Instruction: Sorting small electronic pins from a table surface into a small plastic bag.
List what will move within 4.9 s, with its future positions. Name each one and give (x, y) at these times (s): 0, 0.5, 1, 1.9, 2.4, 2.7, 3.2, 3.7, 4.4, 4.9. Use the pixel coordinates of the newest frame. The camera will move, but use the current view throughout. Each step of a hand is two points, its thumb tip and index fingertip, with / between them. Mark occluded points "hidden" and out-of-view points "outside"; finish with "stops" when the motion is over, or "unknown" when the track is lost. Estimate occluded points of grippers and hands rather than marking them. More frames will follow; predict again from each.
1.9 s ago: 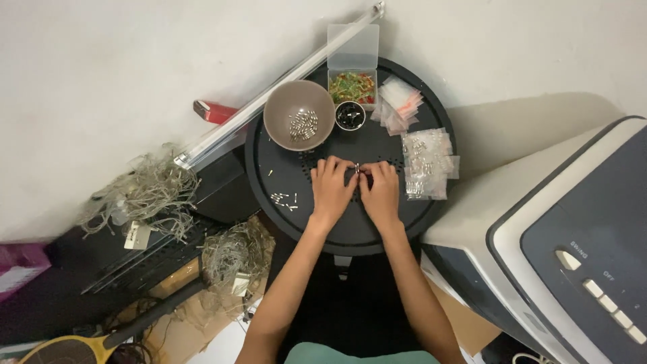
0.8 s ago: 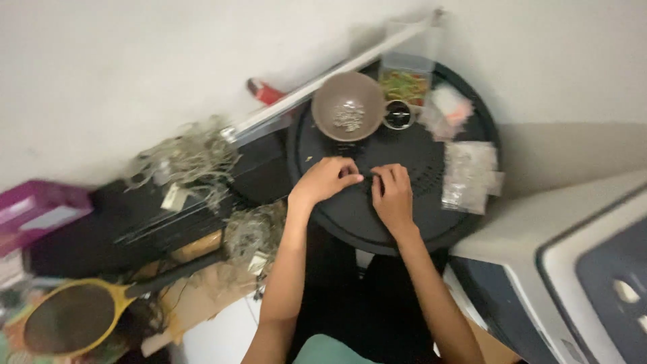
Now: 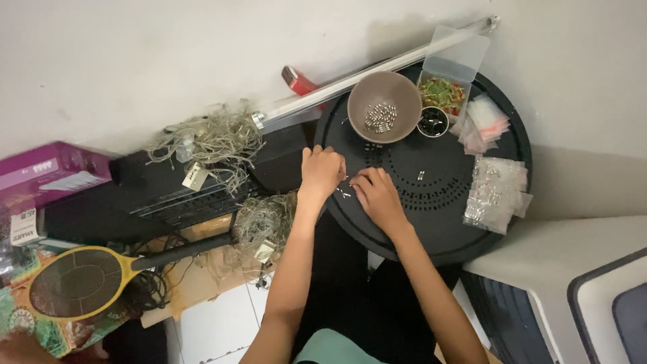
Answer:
left hand: (341, 173)/(339, 176) (389, 163)/(385, 159) (415, 169)/(414, 163) (413, 178)/(416, 171) (415, 181)/(416, 172) (415, 181)/(416, 171) (414, 180)/(417, 171) (416, 181)/(418, 170) (412, 179)/(415, 170) (352, 158)/(354, 155)
right hand: (354, 185)/(353, 186) (415, 168)/(409, 166) (438, 177)/(437, 174) (426, 183)/(429, 173) (427, 180)/(427, 175) (425, 179)/(425, 174) (432, 181)/(426, 173) (426, 180)/(425, 174) (425, 177)/(426, 174) (380, 177)/(380, 176)

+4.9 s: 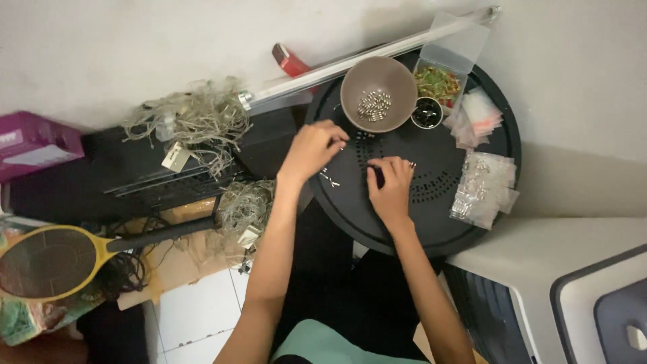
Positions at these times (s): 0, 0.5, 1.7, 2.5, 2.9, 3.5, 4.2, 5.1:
left hand: (343, 145)/(345, 143) (320, 162)/(317, 157) (323, 167)/(317, 158) (377, 159)/(370, 154) (399, 162)/(393, 166) (402, 163)/(396, 166) (397, 164)/(396, 169) (393, 169)/(400, 159)
right hand: (370, 166)/(370, 166) (343, 153)/(342, 145) (342, 152)/(341, 152) (394, 144)/(396, 147) (429, 164)/(433, 167) (423, 167)/(425, 170) (417, 169)/(420, 171) (412, 166)/(420, 171)

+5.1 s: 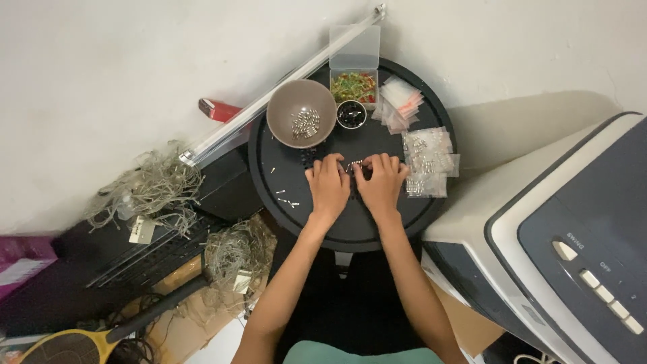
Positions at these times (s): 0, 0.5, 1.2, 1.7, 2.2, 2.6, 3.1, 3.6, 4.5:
left hand: (340, 173)/(342, 163) (343, 175)/(344, 162) (345, 174)/(347, 159) (347, 173)/(350, 160) (348, 173)/(350, 163) (349, 173)/(351, 162) (351, 173)/(351, 162) (350, 175)/(351, 162) (281, 184)/(280, 182)
right hand: (357, 164)/(365, 166) (365, 167)/(365, 168) (362, 173)/(362, 161) (358, 172)/(360, 162) (360, 172)/(361, 163) (360, 172)/(361, 163) (358, 169)/(361, 163) (355, 170)/(361, 162) (309, 192)/(308, 187)

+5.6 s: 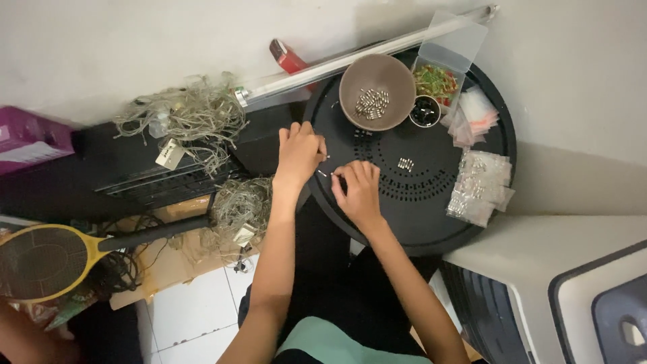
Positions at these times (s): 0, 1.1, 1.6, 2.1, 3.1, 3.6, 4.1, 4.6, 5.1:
brown bowl: (378, 92) (378, 92) (378, 92) (378, 92) (376, 93) (369, 108) (362, 115) (355, 120) (355, 121)
left hand: (321, 155)/(318, 158) (393, 160)/(393, 155) (397, 165)/(397, 158) (390, 164)/(398, 160) (352, 100)/(338, 94) (337, 113)/(334, 108) (339, 120)/(329, 116) stops
right hand: (335, 176)/(337, 177) (422, 169)/(424, 173) (416, 170)/(419, 171) (419, 173)/(424, 165) (390, 141)/(390, 135) (368, 139)/(389, 124) (368, 146)/(397, 126) (362, 145)/(394, 124) (363, 148)/(391, 128)

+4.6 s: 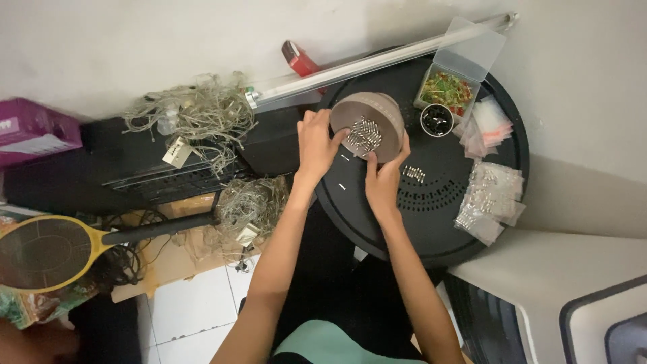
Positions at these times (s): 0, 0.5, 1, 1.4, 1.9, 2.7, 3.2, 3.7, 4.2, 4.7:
brown bowl: (367, 126) (366, 128) (378, 119) (388, 112) (387, 109) stops
left hand: (348, 130)/(338, 120) (346, 127)/(338, 122) (347, 122)/(340, 129) (352, 126)/(353, 115) (336, 125)/(347, 124) (340, 165)/(341, 164) (367, 173)/(367, 169) (405, 174)/(402, 171) (405, 181)/(406, 174) (404, 170)/(406, 155)
right hand: (373, 153)/(407, 134) (373, 155)/(404, 137) (387, 150)/(399, 134) (392, 144)/(404, 135) (388, 156)/(400, 142) (361, 184)/(357, 181) (383, 173)/(379, 173) (430, 184)/(433, 181) stops

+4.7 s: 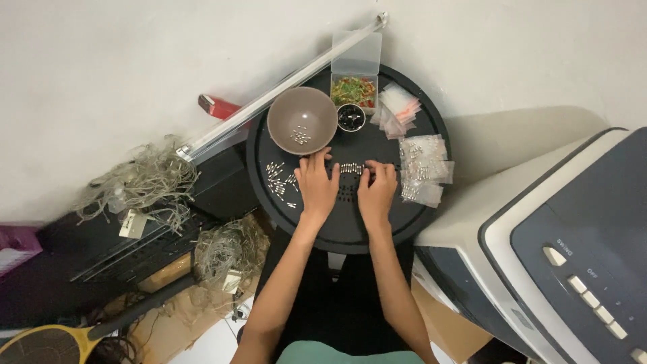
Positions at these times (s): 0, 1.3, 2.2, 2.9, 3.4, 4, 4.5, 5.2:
small clear zip bag: hidden hidden (406, 101) (372, 136) (355, 149) (355, 148) (361, 141) (362, 130)
left hand: (335, 165)/(331, 152) (405, 93)/(400, 103) (405, 92)/(400, 100) (364, 132)/(364, 133) (345, 142)/(346, 136) (352, 138)/(352, 136) (351, 136)/(354, 121) (363, 145)/(357, 145)
right hand: (367, 171)/(366, 165) (414, 119)/(404, 110) (413, 116)/(408, 106) (389, 130)/(386, 120) (369, 147)/(361, 140) (366, 145)/(360, 146) (370, 141)/(370, 143) (363, 144)/(363, 149)

